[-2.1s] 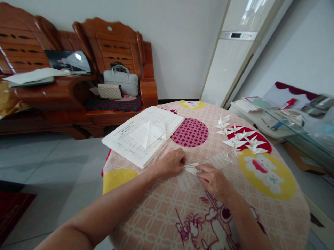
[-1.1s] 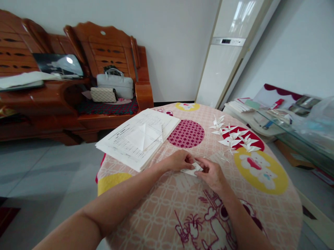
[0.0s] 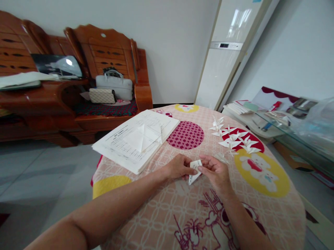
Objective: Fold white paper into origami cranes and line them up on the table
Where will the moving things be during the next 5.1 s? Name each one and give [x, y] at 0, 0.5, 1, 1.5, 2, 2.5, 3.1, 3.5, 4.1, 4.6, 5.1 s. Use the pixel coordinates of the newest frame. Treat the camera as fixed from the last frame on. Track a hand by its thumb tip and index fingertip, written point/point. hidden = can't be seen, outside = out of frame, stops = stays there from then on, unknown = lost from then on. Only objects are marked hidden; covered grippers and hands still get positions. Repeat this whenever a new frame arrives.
left hand: [201, 174]/[194, 174] [202, 165]/[195, 169] [201, 163]/[194, 165] [200, 164]/[193, 166] [199, 162]/[196, 163] [197, 163]/[198, 165] [195, 170]/[205, 171] [194, 154]/[196, 161] [198, 166]/[191, 169] [200, 165]/[194, 168] [199, 167]/[195, 169]
right hand: [199, 166]/[199, 157] [201, 164]/[202, 172] [201, 163]/[202, 173] [198, 164]/[197, 167] [197, 165]/[194, 172] [199, 164]/[195, 172] [203, 163]/[196, 169] [201, 162]/[196, 168] [199, 162]/[196, 171] [199, 163]/[200, 174] [198, 164]/[201, 175]

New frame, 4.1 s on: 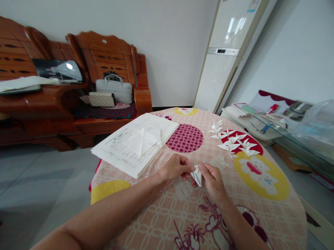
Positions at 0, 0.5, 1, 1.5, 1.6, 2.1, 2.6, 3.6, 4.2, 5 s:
small white partly folded origami paper: [197, 175] [199, 178] [198, 178] [199, 179] [198, 178] [194, 167] [194, 167] [195, 169] [195, 173] [196, 172]
left hand: [198, 169]/[191, 172] [200, 169]/[194, 171] [199, 170]/[195, 172] [198, 169]/[194, 175] [199, 170]/[193, 172] [194, 168]/[192, 167] [191, 165]/[192, 164] [190, 167]/[192, 163] [188, 173]/[192, 171] [187, 172]/[194, 172]
right hand: [199, 165]/[196, 174] [199, 166]/[200, 177] [197, 167]/[201, 178] [198, 168]/[202, 179] [198, 166]/[199, 177] [196, 170]/[195, 160] [198, 166]/[195, 160] [198, 171]/[194, 160] [199, 171]/[199, 172] [199, 176]/[196, 177]

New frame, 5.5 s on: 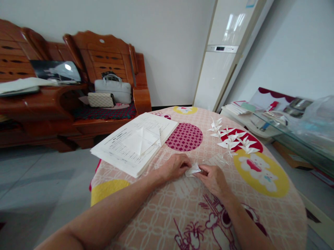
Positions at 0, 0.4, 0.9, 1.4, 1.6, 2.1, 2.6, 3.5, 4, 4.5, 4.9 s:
left hand: [188, 168]/[191, 169] [192, 167]/[190, 166] [185, 163]/[190, 158] [183, 166]/[188, 171] [180, 172]/[188, 174] [183, 173]/[186, 175] [185, 174]/[186, 175] [181, 164]/[183, 166] [180, 162]/[180, 164] [182, 163]/[180, 162] [185, 167]/[194, 165]
right hand: [195, 172]/[197, 175] [194, 169]/[192, 167] [193, 170]/[193, 174] [196, 175]/[194, 178] [197, 175]/[195, 179] [197, 177]/[194, 178] [197, 176]/[194, 179] [195, 176]/[193, 178] [195, 173]/[195, 177] stops

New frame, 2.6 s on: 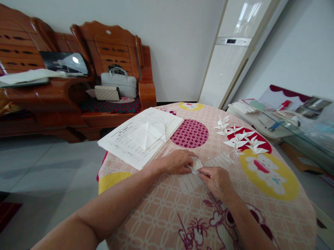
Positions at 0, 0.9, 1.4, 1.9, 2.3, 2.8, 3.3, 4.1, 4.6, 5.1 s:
left hand: [189, 170]/[191, 171] [186, 160]/[188, 163] [185, 159]/[184, 160] [187, 159]/[185, 158] [190, 163]/[199, 162] [193, 168]/[199, 162] [192, 164]/[198, 164] [185, 159]/[194, 163] [189, 165]/[194, 169] [193, 167]/[194, 169]
right hand: [201, 173]/[198, 176] [200, 173]/[198, 175] [199, 170]/[199, 174] [198, 170]/[199, 173] [199, 170]/[199, 173] [199, 170]/[200, 172] [201, 171]/[199, 167] [200, 171]/[193, 171] [199, 171]/[193, 171] [204, 174]/[198, 174]

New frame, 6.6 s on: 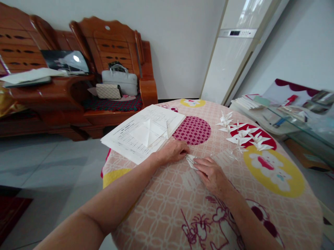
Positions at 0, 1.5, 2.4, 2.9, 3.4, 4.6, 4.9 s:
small white partly folded origami paper: [192, 161] [194, 162] [198, 165] [201, 167] [202, 166] [199, 162] [196, 163]
left hand: [184, 153]/[188, 156] [195, 181]/[197, 159] [193, 166]/[201, 159] [196, 166]/[204, 163] [192, 170]/[204, 168] [192, 158]/[196, 157] [189, 157]/[191, 154]
right hand: [198, 170]/[191, 169] [197, 171]/[192, 174] [206, 169]/[196, 171] [212, 171]/[201, 167] [215, 172]/[208, 175] [209, 163]/[212, 173] [206, 165]/[213, 176]

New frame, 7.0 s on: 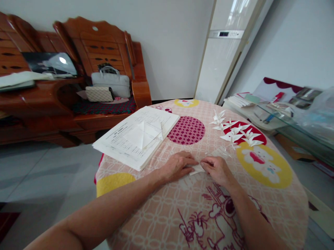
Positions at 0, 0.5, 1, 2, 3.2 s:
left hand: [194, 170]/[200, 165] [194, 170]/[200, 165] [194, 169]/[200, 164] [187, 163]/[192, 164] [186, 164]/[192, 163]
right hand: [202, 164]/[201, 168] [209, 172]/[205, 170] [206, 169]/[207, 169] [199, 166]/[199, 171] [194, 167]/[193, 171]

